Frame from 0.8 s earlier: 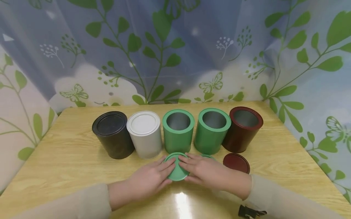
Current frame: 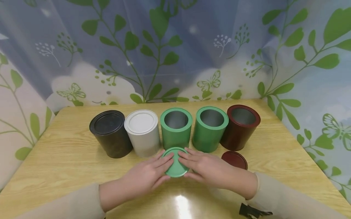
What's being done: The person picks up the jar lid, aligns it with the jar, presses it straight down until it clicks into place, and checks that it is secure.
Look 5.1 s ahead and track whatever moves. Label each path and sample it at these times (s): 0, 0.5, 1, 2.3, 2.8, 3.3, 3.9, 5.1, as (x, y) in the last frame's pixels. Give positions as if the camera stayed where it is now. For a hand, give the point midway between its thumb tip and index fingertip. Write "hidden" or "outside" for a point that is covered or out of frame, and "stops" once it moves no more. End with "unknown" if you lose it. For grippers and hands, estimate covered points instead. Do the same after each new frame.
green round jar lid: (176, 162) (176, 157) (176, 150) (177, 133) (177, 129) (177, 126) (177, 123) (177, 120)
left hand: (172, 165) (173, 160) (172, 155) (174, 139) (177, 135) (177, 131) (176, 126) (177, 123)
right hand: (181, 165) (182, 160) (182, 154) (180, 137) (180, 133) (180, 129) (179, 125) (179, 123)

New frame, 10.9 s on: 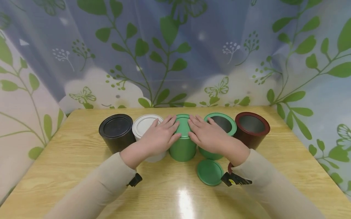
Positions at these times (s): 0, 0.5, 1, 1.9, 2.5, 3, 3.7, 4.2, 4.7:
left hand: (180, 127) (180, 127) (185, 127) (180, 126) (181, 124) (191, 124) (188, 124) (179, 126) (177, 127)

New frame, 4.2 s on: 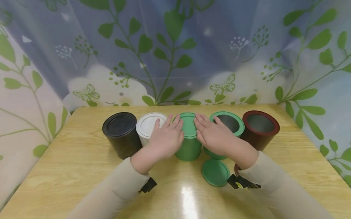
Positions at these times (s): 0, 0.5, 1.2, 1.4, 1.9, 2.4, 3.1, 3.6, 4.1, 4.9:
green round jar lid: (216, 172) (216, 172) (216, 172) (216, 172) (216, 172) (217, 173) (218, 173) (217, 172) (218, 167) (230, 159)
left hand: (184, 125) (181, 126) (184, 148) (188, 159) (196, 168) (205, 170) (209, 174) (209, 175) (209, 170) (221, 163)
right hand: (194, 125) (194, 126) (207, 144) (212, 153) (219, 169) (218, 171) (216, 172) (216, 173) (218, 169) (230, 164)

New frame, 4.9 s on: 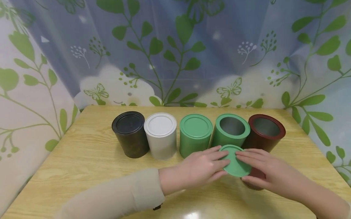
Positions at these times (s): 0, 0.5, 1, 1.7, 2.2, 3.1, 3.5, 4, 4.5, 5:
green round jar lid: (235, 161) (243, 158) (242, 145) (239, 136) (237, 133) (231, 126) stops
left hand: (226, 164) (234, 162) (234, 148) (231, 141) (230, 138) (228, 132) (228, 131) (230, 128) stops
right hand: (235, 166) (244, 163) (241, 150) (239, 141) (237, 138) unknown

